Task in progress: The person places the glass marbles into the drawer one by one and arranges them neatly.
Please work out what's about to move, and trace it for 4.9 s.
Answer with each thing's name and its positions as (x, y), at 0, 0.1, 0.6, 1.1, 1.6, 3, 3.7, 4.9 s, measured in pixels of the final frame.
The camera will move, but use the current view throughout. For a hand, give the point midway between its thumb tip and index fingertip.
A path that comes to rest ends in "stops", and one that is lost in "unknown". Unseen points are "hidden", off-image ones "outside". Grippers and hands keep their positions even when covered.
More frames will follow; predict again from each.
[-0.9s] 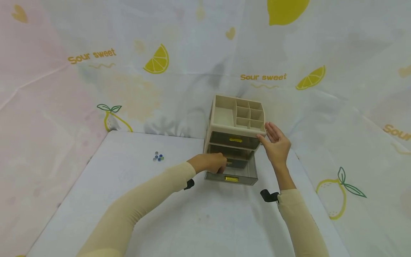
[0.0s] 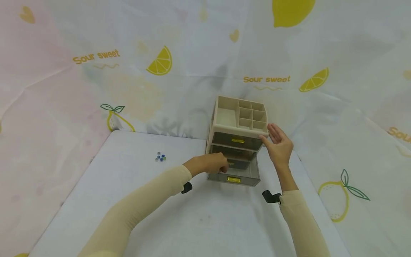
pale blue glass marble: (157, 159) (157, 159) (157, 159) hidden hidden hidden (158, 159) (193, 161)
left hand: (219, 172) (221, 171) (207, 161) (170, 160) (156, 159) (151, 160) (153, 159) (189, 163)

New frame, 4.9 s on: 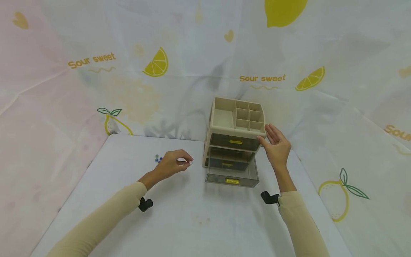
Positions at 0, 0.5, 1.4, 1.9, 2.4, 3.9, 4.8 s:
pale blue glass marble: (191, 162) (201, 162) (221, 165) (224, 172) hidden hidden hidden
left hand: (187, 164) (198, 164) (218, 166) (223, 173) (221, 178) (221, 170) (189, 163)

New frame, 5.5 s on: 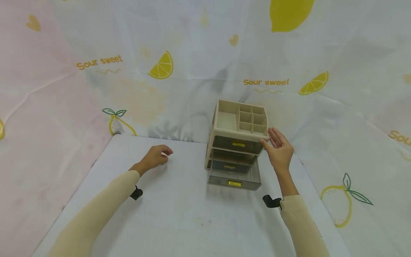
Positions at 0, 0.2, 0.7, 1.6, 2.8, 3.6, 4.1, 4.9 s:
gray-green glass marble: hidden hidden hidden (160, 153) (185, 149) (210, 156) (222, 165) (226, 175)
left hand: (165, 156) (160, 155) (158, 155) (157, 152) (182, 150) (207, 156) (219, 166) (223, 177)

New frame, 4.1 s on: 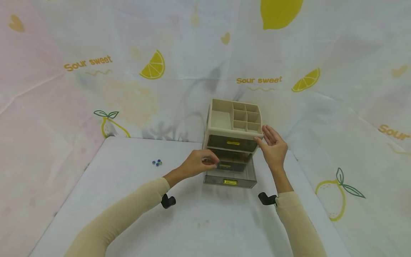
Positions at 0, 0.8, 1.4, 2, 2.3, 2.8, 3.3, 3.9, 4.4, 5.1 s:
gray-green glass marble: (217, 165) (221, 174) hidden hidden hidden hidden hidden hidden hidden hidden
left hand: (214, 165) (219, 176) (220, 178) (219, 178) (223, 178) (215, 166) (180, 150) (153, 157) (150, 162) (150, 163)

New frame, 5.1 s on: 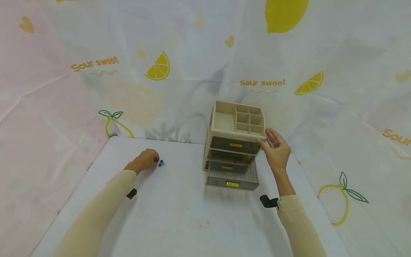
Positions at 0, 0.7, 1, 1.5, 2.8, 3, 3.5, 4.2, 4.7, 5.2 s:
blue glass marble: hidden (157, 161) (158, 158) (164, 158) (197, 160) (200, 160) (212, 162) (223, 170) (225, 175) hidden
left hand: (153, 163) (153, 161) (154, 159) (160, 159) (194, 161) (197, 161) (208, 163) (220, 173) (222, 178) (218, 178)

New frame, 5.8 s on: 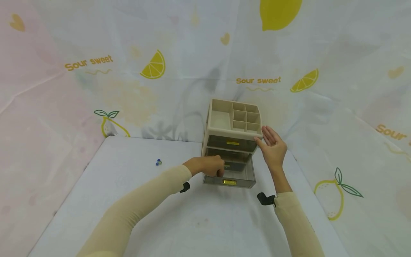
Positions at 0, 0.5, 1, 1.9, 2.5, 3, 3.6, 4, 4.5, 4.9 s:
yellow-green glass marble: (161, 163) (161, 163) (161, 163) hidden hidden hidden hidden (164, 161) (170, 159) (179, 156)
left hand: (215, 177) (218, 178) (220, 171) (176, 157) (159, 162) (160, 163) (159, 162) (160, 162) (167, 160) (177, 158)

